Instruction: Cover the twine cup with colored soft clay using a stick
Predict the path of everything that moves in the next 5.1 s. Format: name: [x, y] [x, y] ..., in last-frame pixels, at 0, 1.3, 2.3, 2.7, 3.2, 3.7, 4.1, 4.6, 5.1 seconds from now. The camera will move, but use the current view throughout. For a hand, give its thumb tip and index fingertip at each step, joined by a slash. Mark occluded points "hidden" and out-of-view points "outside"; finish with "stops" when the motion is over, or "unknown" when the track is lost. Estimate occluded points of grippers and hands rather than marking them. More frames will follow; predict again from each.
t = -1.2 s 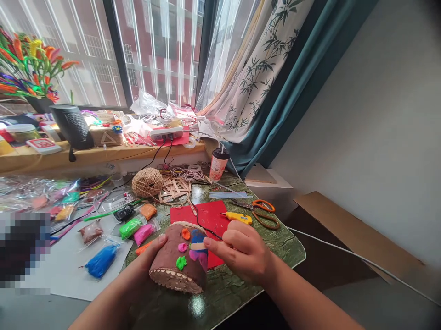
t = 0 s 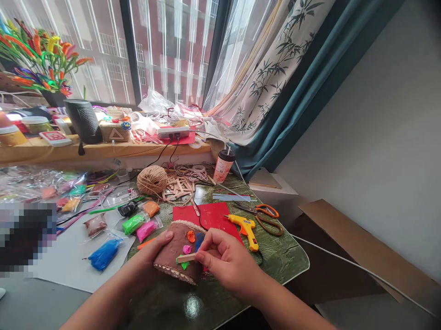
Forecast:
clay-covered twine cup: [180, 252] [178, 236] [176, 244] [173, 237] [166, 231] [160, 225] [165, 229] stops
wooden craft stick: [188, 258] [199, 241] [193, 236] [194, 237] [185, 238] [189, 239] [190, 228] [188, 231] [186, 232]
left hand: [176, 231]/[190, 244] [172, 227]/[178, 218] [171, 230]/[174, 219] [169, 226]/[161, 209] [162, 226]/[149, 208] [157, 217]/[150, 207] [162, 222]/[152, 210] [165, 225]/[151, 209] [165, 225]/[150, 209]
right hand: [193, 254]/[203, 256] [211, 239]/[212, 255] [205, 237]/[202, 252] [206, 242]/[198, 258] [195, 244]/[185, 264] [198, 248]/[188, 266] [197, 231]/[192, 251] [194, 236]/[192, 257] [193, 237]/[189, 259]

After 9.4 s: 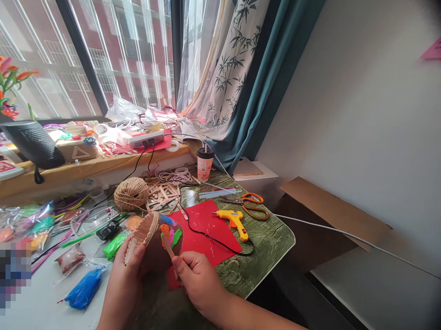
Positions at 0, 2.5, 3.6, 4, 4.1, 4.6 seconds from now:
clay-covered twine cup: [155, 242] [165, 237] [163, 232] stops
wooden craft stick: [169, 249] [182, 247] [173, 235] stops
left hand: [145, 237]/[144, 224] [139, 241]/[146, 225] [159, 245]/[154, 249] [156, 245]/[151, 249] [158, 247]/[154, 250] [161, 252]/[160, 255]
right hand: [173, 255]/[179, 279] [185, 259]/[185, 283] [176, 235]/[177, 255] [180, 239]/[177, 258] [177, 237]/[175, 255] [176, 241]/[175, 259]

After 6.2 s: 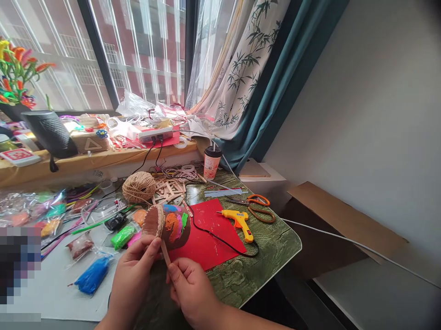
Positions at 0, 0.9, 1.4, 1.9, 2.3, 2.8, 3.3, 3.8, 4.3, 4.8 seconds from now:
clay-covered twine cup: [167, 227] [179, 235] [177, 254] [176, 250] [174, 251] [174, 251] [175, 251] [176, 252] [176, 254] [177, 255]
wooden craft stick: [166, 256] [194, 233] [189, 232] [181, 246] [180, 251] [181, 251] [182, 250] [182, 249] stops
left hand: [160, 240]/[161, 243] [169, 246]/[170, 242] [178, 253]/[179, 251] [185, 259]/[183, 258] [183, 258]/[183, 256] [182, 263]/[181, 255] [184, 264]/[182, 267] [181, 268]/[179, 259] [184, 270]/[183, 266] [185, 273]/[181, 274]
right hand: [171, 258]/[169, 277] [206, 232]/[205, 252] [197, 231]/[200, 248] [188, 242]/[202, 259] [187, 249]/[205, 259] [188, 247]/[205, 258] [185, 247]/[205, 256] [186, 244]/[205, 254] stops

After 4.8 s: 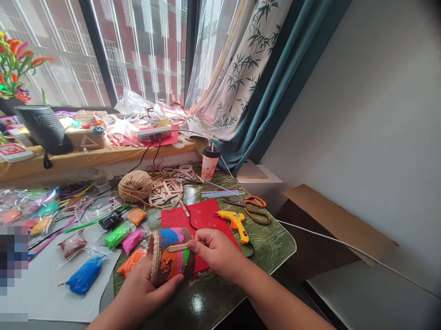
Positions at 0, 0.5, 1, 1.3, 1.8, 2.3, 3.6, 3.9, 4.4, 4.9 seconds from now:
wooden craft stick: [179, 247] [180, 249] [181, 250] [182, 251] [185, 248] [195, 232] [178, 254] [176, 259] [199, 232] [205, 223]
left hand: [180, 273]/[176, 275] [180, 277]/[179, 272] [179, 279]/[180, 282] [181, 282]/[179, 286] [183, 278]/[182, 281] [183, 275]/[183, 274] [186, 277]/[180, 278] [185, 284]/[177, 284] [158, 253]/[169, 260] [170, 264]/[173, 283]
right hand: [183, 242]/[201, 252] [184, 243]/[204, 253] [184, 244]/[204, 252] [186, 246]/[205, 251] [189, 246]/[210, 255] [202, 225]/[216, 242] [186, 254]/[188, 277] [182, 259]/[186, 280] [205, 243]/[202, 261] [210, 232]/[201, 242]

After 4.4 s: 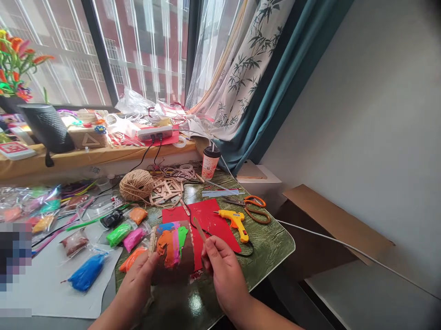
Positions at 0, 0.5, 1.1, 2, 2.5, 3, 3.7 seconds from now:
clay-covered twine cup: [175, 249] [180, 252] [178, 259] [178, 260] [171, 252] [165, 250] [154, 245]
wooden craft stick: [201, 230] [206, 222] [196, 221] [196, 221] [209, 212] [171, 248] [166, 253]
left hand: [159, 250]/[170, 258] [171, 261]/[175, 280] [171, 253]/[179, 250] [173, 256]/[177, 254] [161, 252]/[169, 244] unknown
right hand: [206, 241]/[203, 259] [211, 230]/[202, 240] [202, 229]/[189, 230] [202, 228]/[189, 230] [213, 223]/[207, 239] [179, 252]/[173, 274] [171, 257]/[166, 283]

